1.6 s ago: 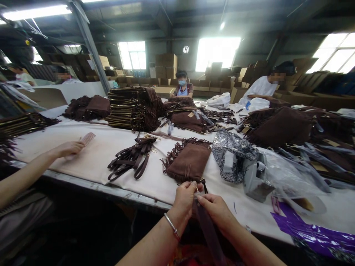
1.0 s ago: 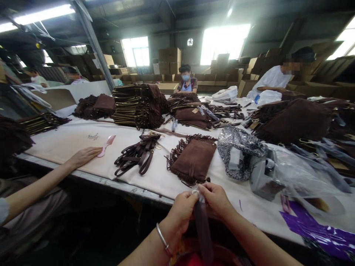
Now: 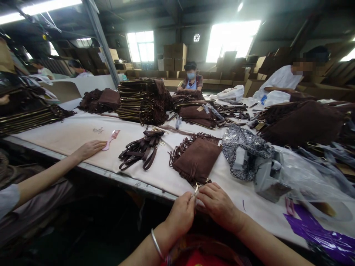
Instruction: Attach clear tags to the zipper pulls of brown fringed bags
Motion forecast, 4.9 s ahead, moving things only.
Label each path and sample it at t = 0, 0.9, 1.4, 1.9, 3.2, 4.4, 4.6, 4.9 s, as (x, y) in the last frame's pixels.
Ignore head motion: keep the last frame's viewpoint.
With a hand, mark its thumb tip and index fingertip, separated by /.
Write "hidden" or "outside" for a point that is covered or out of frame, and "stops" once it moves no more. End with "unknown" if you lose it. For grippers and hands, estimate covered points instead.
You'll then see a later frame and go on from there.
long clear plastic sleeve: (191, 201) (193, 200) (194, 199) (195, 199) (159, 228) (181, 244) stops
right hand: (198, 202)/(195, 198) (256, 185)/(252, 177) (282, 175)/(280, 178) (284, 191)/(283, 197) (195, 198)/(200, 209) (199, 204)/(197, 206) (198, 204)/(197, 205) (198, 204)/(197, 200)

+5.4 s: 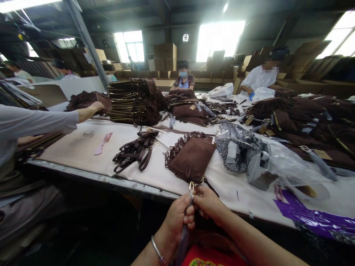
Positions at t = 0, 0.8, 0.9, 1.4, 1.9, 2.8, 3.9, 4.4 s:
long clear plastic sleeve: (184, 235) (196, 231) (201, 230) (215, 231) (215, 232) (212, 236) (199, 208) (214, 236)
left hand: (190, 195)/(194, 199) (199, 207)/(199, 201) (194, 201)/(196, 202) (199, 203)/(199, 205) (195, 198)/(196, 203) (192, 196)/(196, 199) (200, 196)/(197, 208) (197, 192)/(195, 203)
right hand: (191, 197)/(191, 195) (201, 196)/(200, 201) (202, 196)/(203, 202) (201, 201)/(203, 205) (198, 199)/(203, 206) (197, 203)/(198, 207) (201, 217)/(197, 218) (200, 211)/(202, 222)

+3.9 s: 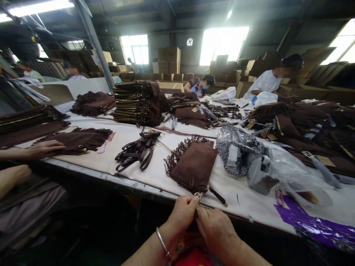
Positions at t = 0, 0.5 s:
long clear plastic sleeve: (199, 209) (213, 237)
right hand: (200, 219)/(196, 219) (199, 211)/(202, 223)

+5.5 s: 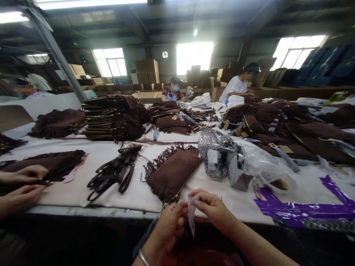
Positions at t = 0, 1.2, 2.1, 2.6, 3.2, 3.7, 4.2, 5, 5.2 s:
short clear plastic sleeve: (191, 214) (201, 240) (199, 245) (199, 245) stops
right hand: (194, 202)/(194, 211) (193, 218)/(198, 231) (190, 226)/(195, 236) (191, 229)/(195, 238) (190, 226)/(194, 236) (190, 228)/(194, 238) (188, 229)/(192, 238) (190, 227)/(194, 235) (189, 226)/(193, 234)

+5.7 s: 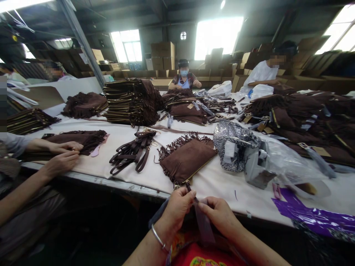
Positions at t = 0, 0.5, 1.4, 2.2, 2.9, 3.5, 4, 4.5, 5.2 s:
short clear plastic sleeve: (204, 222) (204, 220) (205, 222) (205, 223) (206, 225) (208, 227) (204, 223) (202, 219) (201, 212)
left hand: (197, 191)/(192, 196) (196, 191)/(191, 196) (195, 190)/(189, 195) (196, 190)/(191, 194) (196, 190)/(191, 195) (197, 190)/(192, 195) (197, 190)/(192, 195) (199, 190)/(194, 196) (186, 177)/(187, 181)
right hand: (199, 204)/(201, 212) (200, 207)/(200, 212) (201, 207)/(202, 215) (202, 209)/(203, 216) (202, 211)/(202, 217) (204, 213)/(204, 219) (200, 207)/(201, 215) (197, 203)/(199, 211) (192, 190)/(199, 202)

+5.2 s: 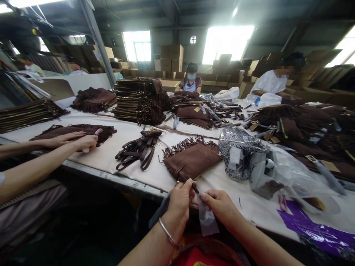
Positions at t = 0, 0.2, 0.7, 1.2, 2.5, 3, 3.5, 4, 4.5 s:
short clear plastic sleeve: (207, 216) (202, 205) (201, 212) (200, 201) (203, 200) (202, 201) (201, 201) (200, 201) (196, 201)
right hand: (199, 193)/(205, 206) (194, 181)/(198, 195) (194, 195)/(196, 204) (195, 186)/(194, 196) (196, 186)/(195, 194) unknown

